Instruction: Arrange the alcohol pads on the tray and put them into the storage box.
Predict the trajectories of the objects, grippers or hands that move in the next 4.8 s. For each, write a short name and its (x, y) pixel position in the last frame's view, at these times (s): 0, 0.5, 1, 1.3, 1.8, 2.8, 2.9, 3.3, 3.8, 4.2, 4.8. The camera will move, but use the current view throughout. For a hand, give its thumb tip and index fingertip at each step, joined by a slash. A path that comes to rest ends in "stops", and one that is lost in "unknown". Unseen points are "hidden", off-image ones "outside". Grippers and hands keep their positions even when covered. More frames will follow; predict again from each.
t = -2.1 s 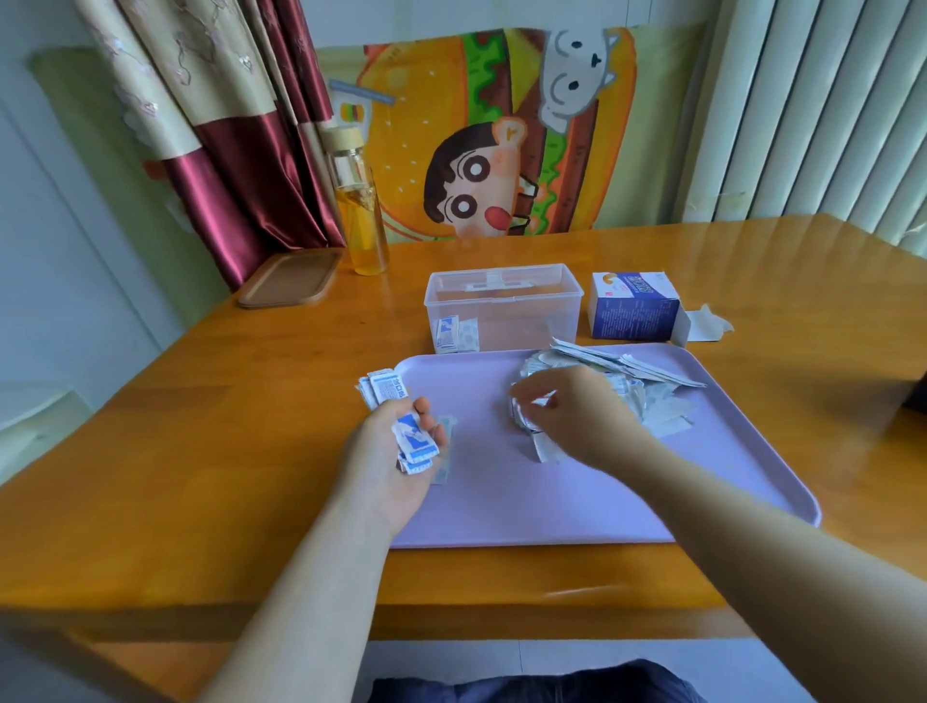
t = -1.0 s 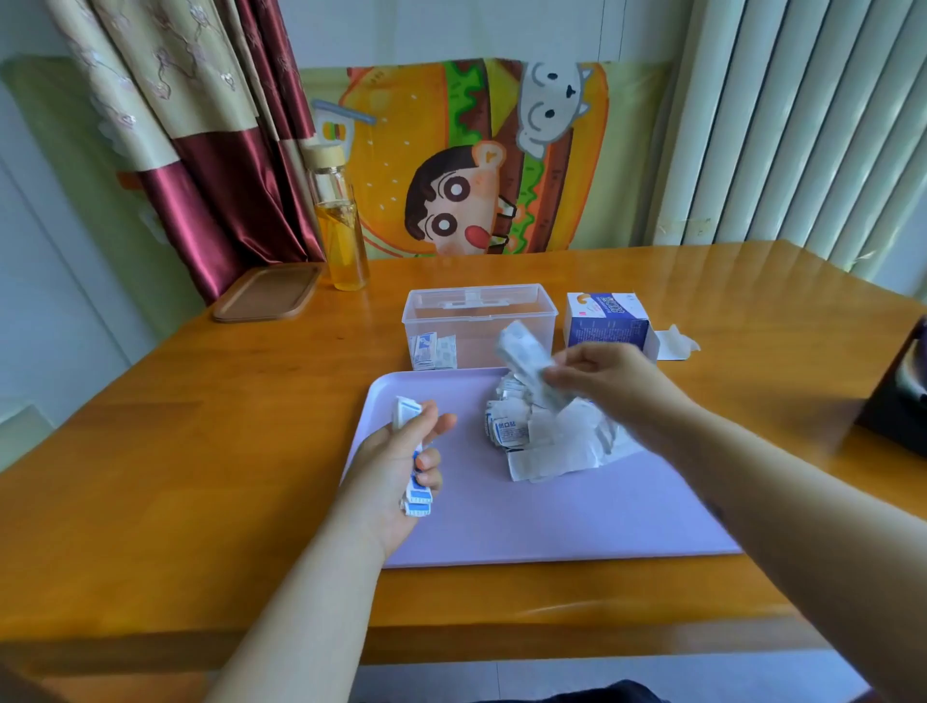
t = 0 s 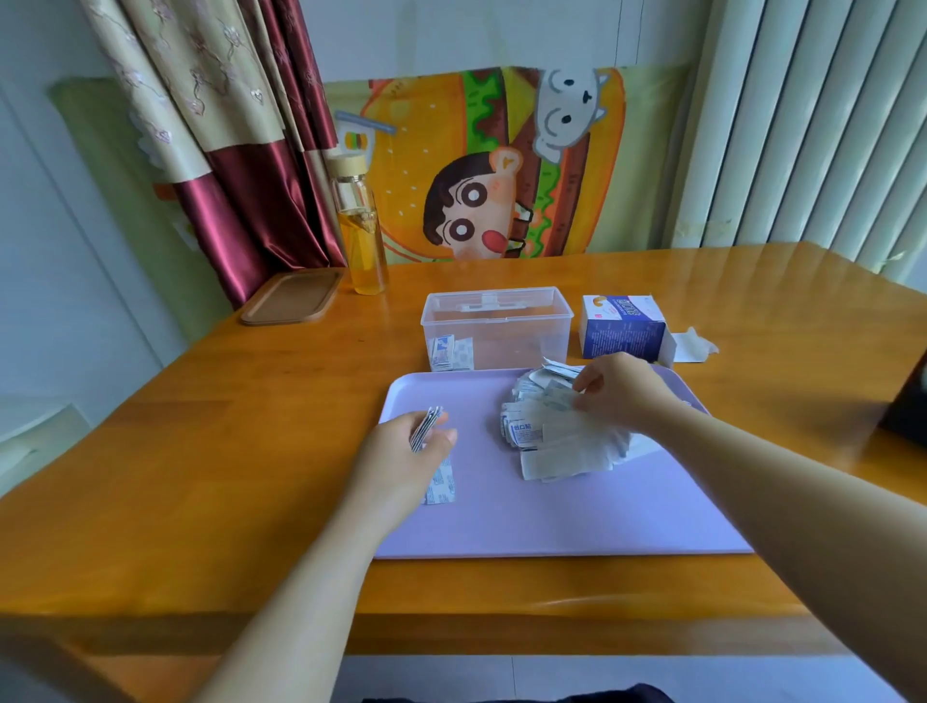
stack of blue-and-white packets: (424, 428) (445, 440) (417, 413) (404, 425) (403, 409) (454, 467) (460, 468) (479, 460) (484, 467) (485, 414) (443, 290)
pale patterned packet: (568, 393) (595, 357) (452, 441) (428, 467) stops
pair of blue-and-white packets: hidden hidden hidden (574, 403) (585, 360) (512, 412) (510, 419) (482, 438) hidden hidden hidden
left hand: (448, 425)/(450, 412) (475, 404)/(483, 399) (449, 424)/(447, 425) (424, 438)/(403, 407) (422, 409)/(422, 402) (492, 437)/(496, 437) (502, 438)/(507, 436) (465, 391)/(506, 403) (513, 435)/(533, 435) (516, 416)/(529, 417) (476, 322)/(477, 311)
right hand: (579, 396)/(571, 396) (590, 337)/(592, 336) (569, 381)/(557, 383) (571, 416)/(578, 388) (597, 375)/(614, 393) (516, 405)/(505, 421) (501, 412)/(495, 429) (468, 434)/(464, 453) (473, 524)/(439, 373) (469, 459)/(450, 397) (444, 303)/(443, 313)

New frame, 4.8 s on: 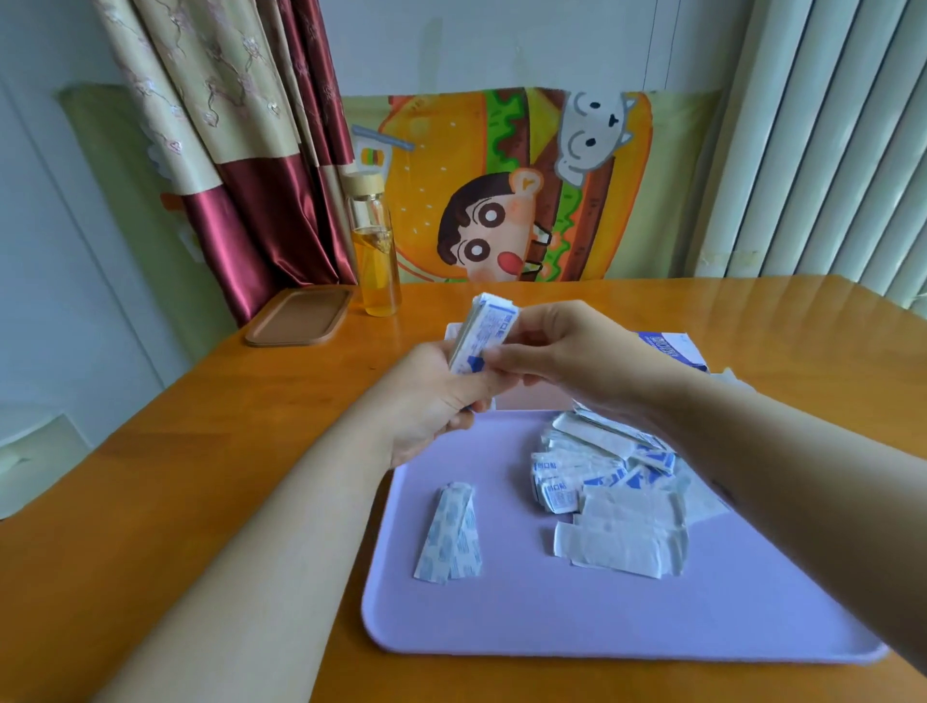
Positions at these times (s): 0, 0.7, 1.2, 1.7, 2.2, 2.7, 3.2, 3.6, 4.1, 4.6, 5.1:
stack of blue-and-white packets: (481, 336) (492, 323) (462, 378) (463, 388) stops
small bunch of blue-and-white packets: (616, 422) (616, 422) (616, 422) (616, 422) (616, 422) (614, 415) (605, 416) (595, 355) (586, 398) (593, 445) (590, 434)
few pale patterned packets: hidden hidden hidden hidden hidden hidden hidden (570, 375) (516, 413) (543, 457) (524, 471)
single white-backed packet: hidden hidden hidden hidden hidden hidden hidden (640, 435) (573, 511) stops
left hand: (517, 374)/(516, 360) (461, 329)/(468, 318) (452, 348)/(467, 339) (454, 349)/(467, 343) (458, 340)/(480, 343) (523, 346)/(544, 349) (537, 361)/(564, 361) (553, 360)/(561, 353) (531, 408)/(554, 404) (543, 444)/(571, 440) (543, 452)/(560, 440)
right hand: (482, 353)/(480, 363) (489, 330)/(493, 334) (473, 381)/(479, 381) (467, 380)/(476, 374) (513, 341)/(513, 344) (605, 427)/(596, 401) (618, 409)/(614, 420) (577, 359)/(583, 378) (568, 398)/(555, 402) (577, 446)/(563, 438) (576, 428)/(565, 427)

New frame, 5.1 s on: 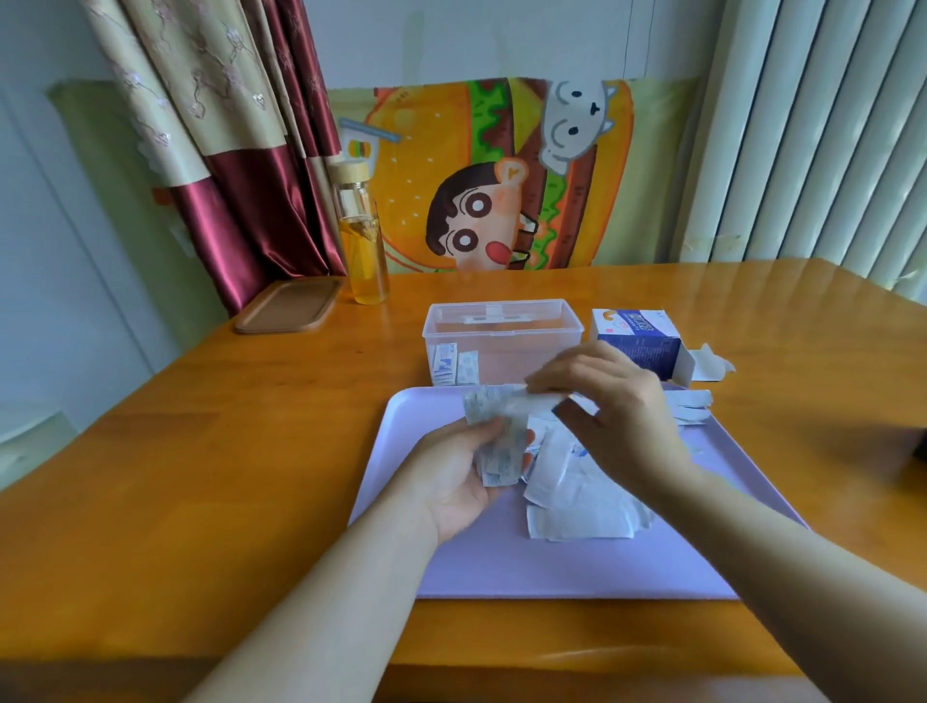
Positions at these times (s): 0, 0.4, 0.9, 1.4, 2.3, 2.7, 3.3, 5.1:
small bunch of blue-and-white packets: (558, 394) (530, 416) (512, 426) (507, 422) (504, 430) (489, 408) (502, 276) (484, 370)
few pale patterned packets: (497, 433) (474, 435) (432, 501) stops
left hand: (512, 413)/(530, 402) (480, 430)/(501, 417) (438, 437)/(418, 395) (501, 423)/(520, 405) (523, 438)/(544, 421) (511, 397)/(531, 412) (439, 310)/(450, 294) (437, 330)/(455, 333)
right hand: (541, 385)/(531, 386) (510, 418)/(499, 419) (495, 425)/(482, 423) (510, 414)/(491, 420) (522, 379)/(496, 374) (494, 370)/(494, 372) (509, 267)/(511, 267) unknown

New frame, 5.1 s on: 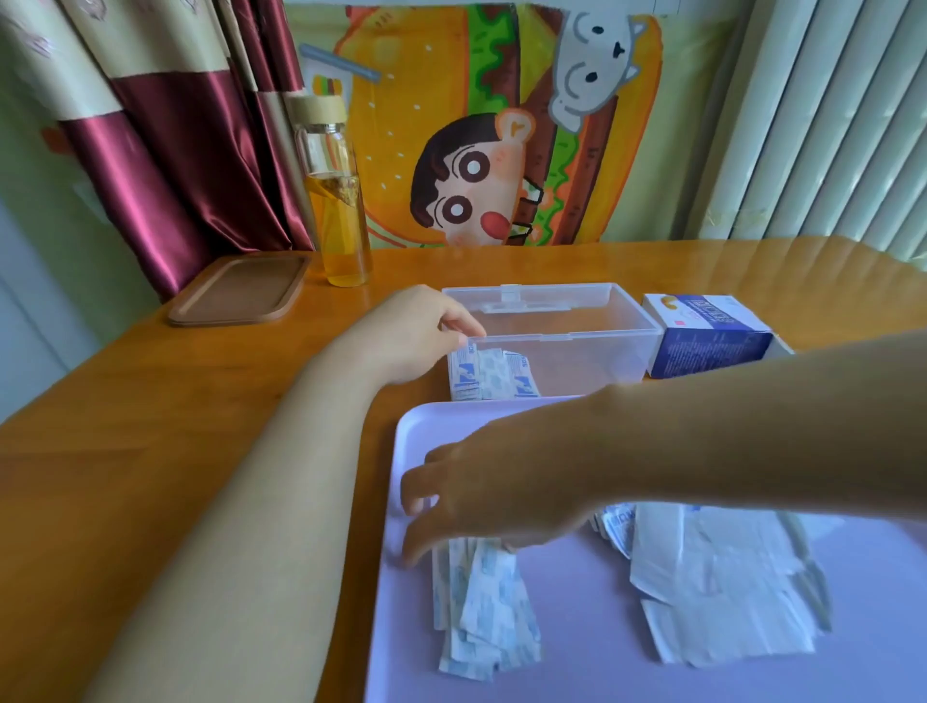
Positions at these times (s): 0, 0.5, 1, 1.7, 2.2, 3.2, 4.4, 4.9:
stack of pale patterned packets: (482, 606) (513, 605) (494, 537) (512, 497) (508, 500) (520, 216) (491, 362) (494, 372)
left hand: (467, 325)/(491, 329) (470, 320)/(492, 320) (457, 321)/(478, 294) (476, 491)/(486, 426) (463, 496)/(482, 429) (526, 246)/(515, 197) (473, 318)/(481, 325) (473, 319)/(481, 324)

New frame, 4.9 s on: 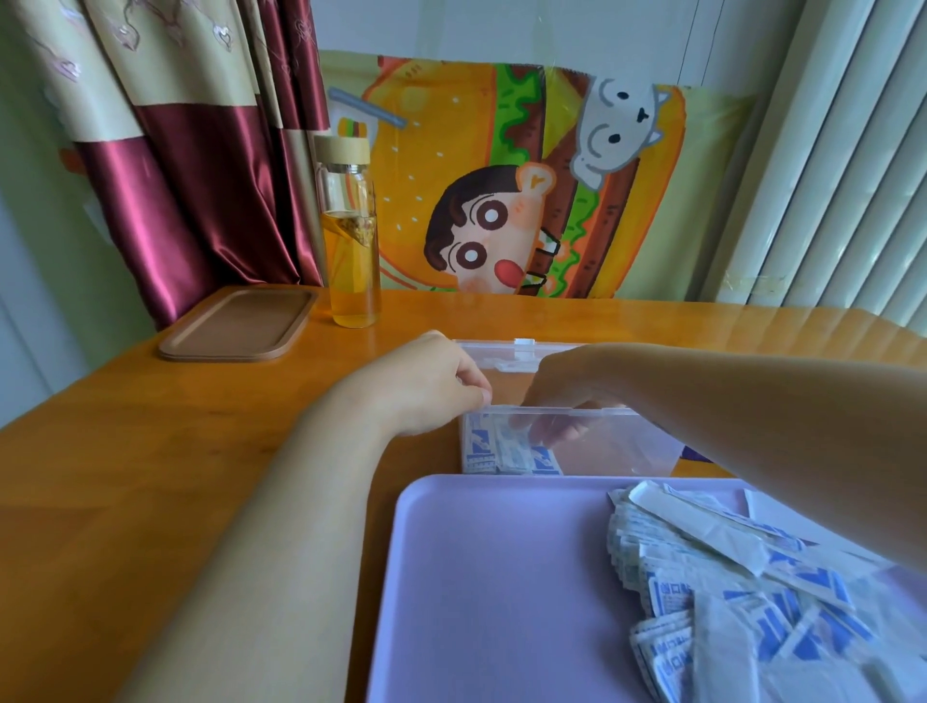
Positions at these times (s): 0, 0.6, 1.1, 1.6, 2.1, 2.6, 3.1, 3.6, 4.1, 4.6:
thick bunch of blue-and-white packets: (818, 681) (818, 681) (818, 681) outside outside (662, 690) (636, 580) (620, 578) (634, 598) (661, 612)
single white-backed packet: (723, 649) (723, 649) (723, 649) (680, 656) (625, 660) outside (557, 616) (521, 600) (539, 611) hidden
left hand: (493, 385)/(500, 390) (522, 379)/(542, 379) outside/(721, 621) outside/(696, 632) (617, 667)/(664, 659) outside/(753, 695) (663, 619)/(635, 564) (623, 597)/(612, 549) (642, 617)/(638, 554) (618, 567)/(720, 589)
right hand: (510, 425)/(519, 427) (615, 436)/(606, 444) outside/(774, 698) outside outside/(781, 700) (686, 630)/(633, 603) (629, 624)/(640, 616) (647, 632)/(624, 580) (655, 618)/(656, 491) (631, 610)/(621, 605)

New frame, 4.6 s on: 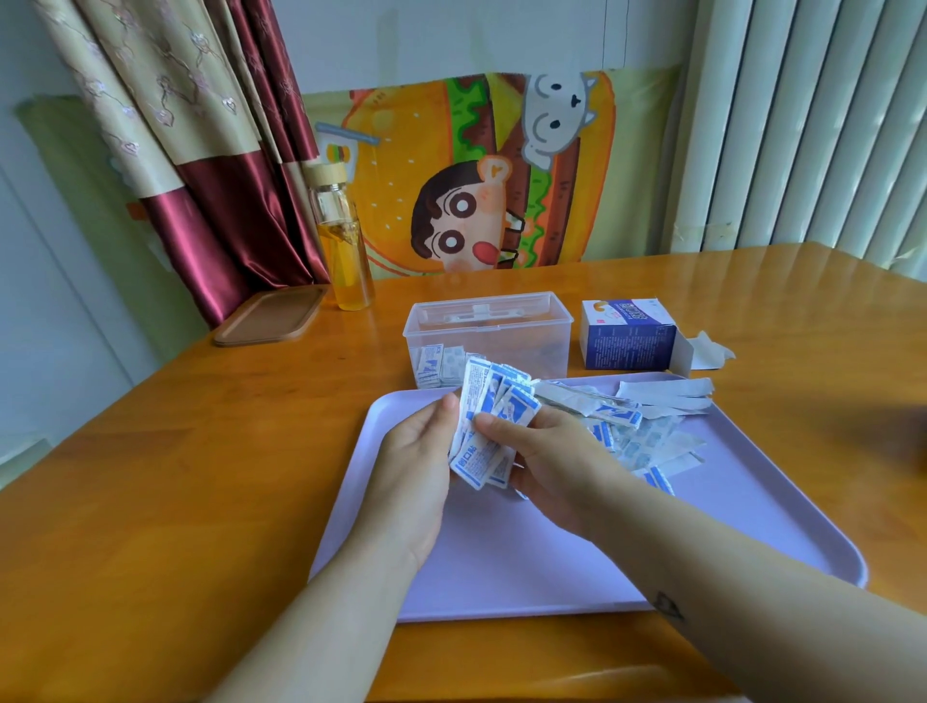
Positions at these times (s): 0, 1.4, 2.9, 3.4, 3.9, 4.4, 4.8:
thick bunch of blue-and-white packets: (491, 422) (510, 432) (479, 517) (488, 506) (472, 311) (480, 257) (486, 346)
left hand: (450, 390)/(490, 387) (462, 417)/(459, 364) (446, 510)/(466, 447) (457, 501)/(487, 468) (461, 323)/(475, 314) (450, 274)/(454, 237) (438, 332)/(452, 331)
right hand: (472, 421)/(465, 418) (490, 413)/(463, 405) (483, 535)/(486, 501) (500, 505)/(493, 508) (463, 329)/(457, 320) (475, 257)/(477, 252) (491, 344)/(493, 344)

